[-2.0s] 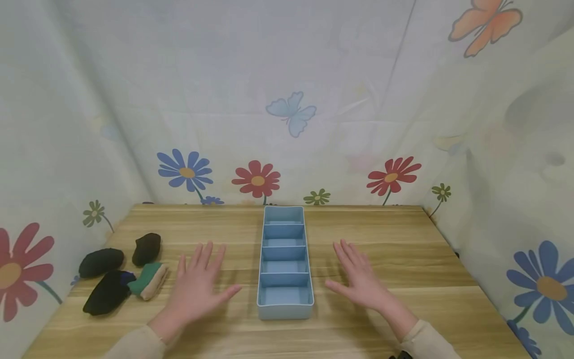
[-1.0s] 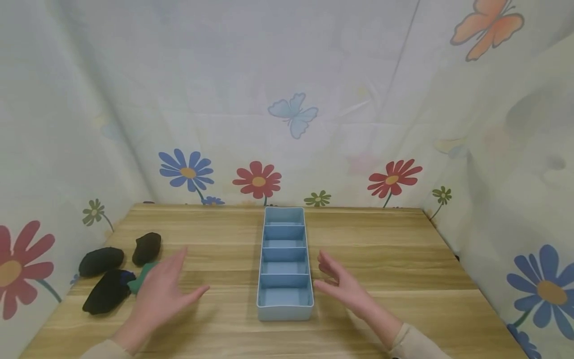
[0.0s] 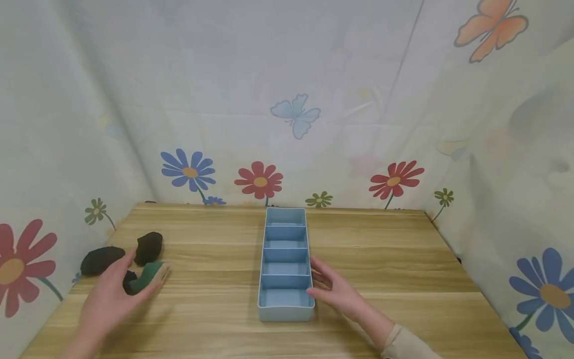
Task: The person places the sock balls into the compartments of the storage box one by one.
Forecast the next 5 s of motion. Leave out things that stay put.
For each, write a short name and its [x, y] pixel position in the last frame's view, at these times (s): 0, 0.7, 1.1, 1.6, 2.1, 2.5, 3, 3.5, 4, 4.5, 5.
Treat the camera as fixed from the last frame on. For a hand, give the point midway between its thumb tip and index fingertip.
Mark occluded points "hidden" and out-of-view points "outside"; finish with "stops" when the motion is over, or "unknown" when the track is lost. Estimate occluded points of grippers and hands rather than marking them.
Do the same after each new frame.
black sock ball with blue trim: [113, 287] [113, 287] [113, 287] [111, 286] [111, 287] [110, 287] [109, 286] [110, 282] [117, 274] [134, 262] [171, 250]
left hand: [146, 263] [122, 268] [116, 270] [115, 275] [115, 278] [114, 277] [112, 277] [112, 272] [118, 263] [136, 253] [171, 243]

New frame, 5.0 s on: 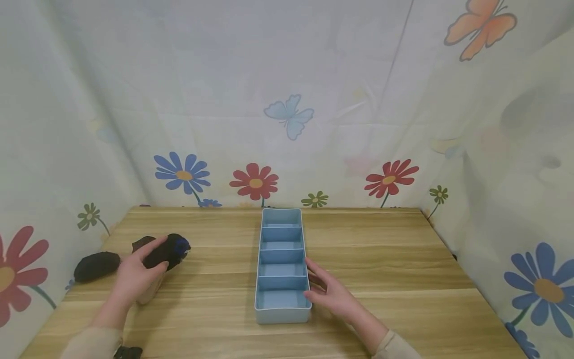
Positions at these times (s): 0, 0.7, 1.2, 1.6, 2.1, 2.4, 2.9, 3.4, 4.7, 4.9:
black sock ball with blue trim: [165, 253] [204, 249] [226, 240] [241, 231] [259, 220] [269, 215] [277, 214] [280, 216] [279, 221] [279, 221]
left hand: [166, 247] [202, 243] [223, 235] [238, 227] [256, 216] [266, 212] [272, 210] [275, 213] [268, 215] [265, 215]

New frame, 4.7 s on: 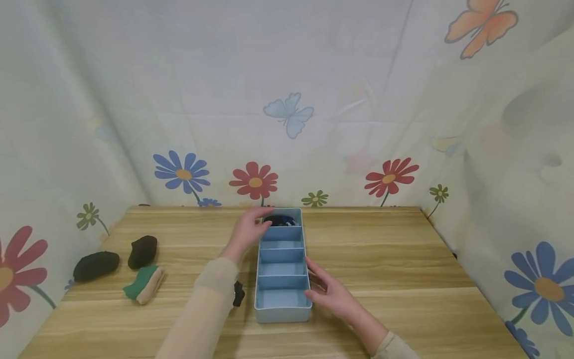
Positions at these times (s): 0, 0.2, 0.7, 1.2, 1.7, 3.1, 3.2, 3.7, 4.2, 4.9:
left hand: [268, 214] [265, 215] [261, 221] [251, 229] [229, 237] [167, 251] [163, 252] [155, 257] [153, 265] [152, 274]

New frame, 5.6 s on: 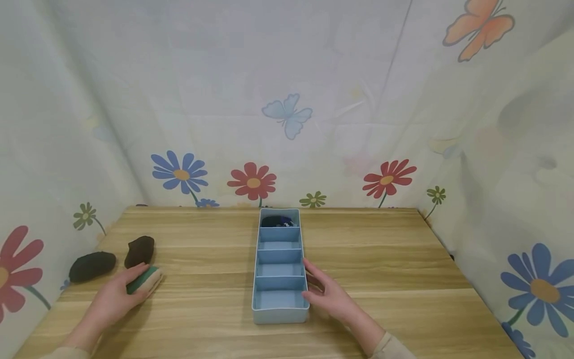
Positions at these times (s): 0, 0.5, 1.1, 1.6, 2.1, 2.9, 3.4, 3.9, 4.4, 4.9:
green and beige sock ball: [144, 282] [145, 279] [160, 270] [176, 265] [194, 260] [221, 250] [236, 240] [254, 231] [267, 229] [272, 229]
left hand: [148, 274] [149, 271] [162, 263] [178, 258] [195, 253] [221, 244] [236, 234] [253, 226] [266, 225] [272, 226]

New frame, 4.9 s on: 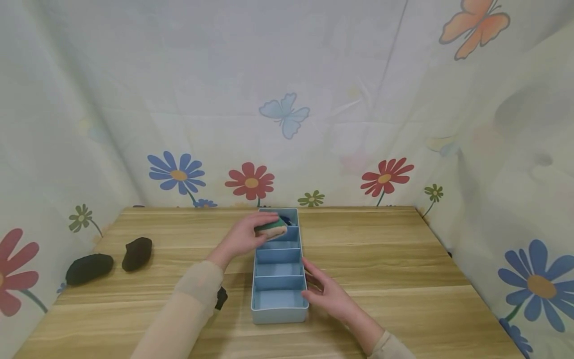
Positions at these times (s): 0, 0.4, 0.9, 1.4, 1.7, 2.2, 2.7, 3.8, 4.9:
green and beige sock ball: [271, 229] [275, 236] [280, 238] [279, 240] stops
left hand: [270, 226] [273, 231] [277, 235] [281, 236] [279, 232] [270, 225] [260, 222] [227, 217] [182, 216]

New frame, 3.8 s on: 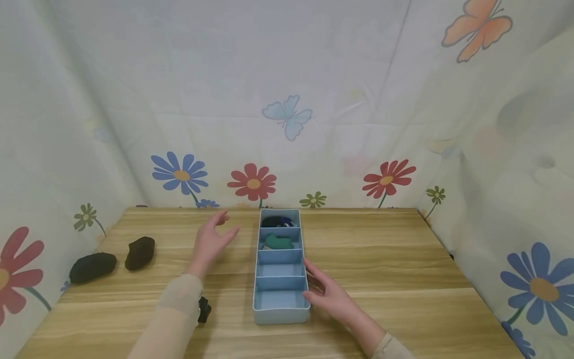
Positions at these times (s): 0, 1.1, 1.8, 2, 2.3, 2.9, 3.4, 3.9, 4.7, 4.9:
dark brown sock ball: [140, 253] [140, 253] [140, 253] [140, 253] [140, 253] [140, 253] [142, 248] [142, 248] [148, 249] [152, 246]
left hand: [229, 217] [185, 216] [153, 225] [149, 228] [148, 230] [143, 237] [141, 240] [141, 242] [144, 243] [148, 241]

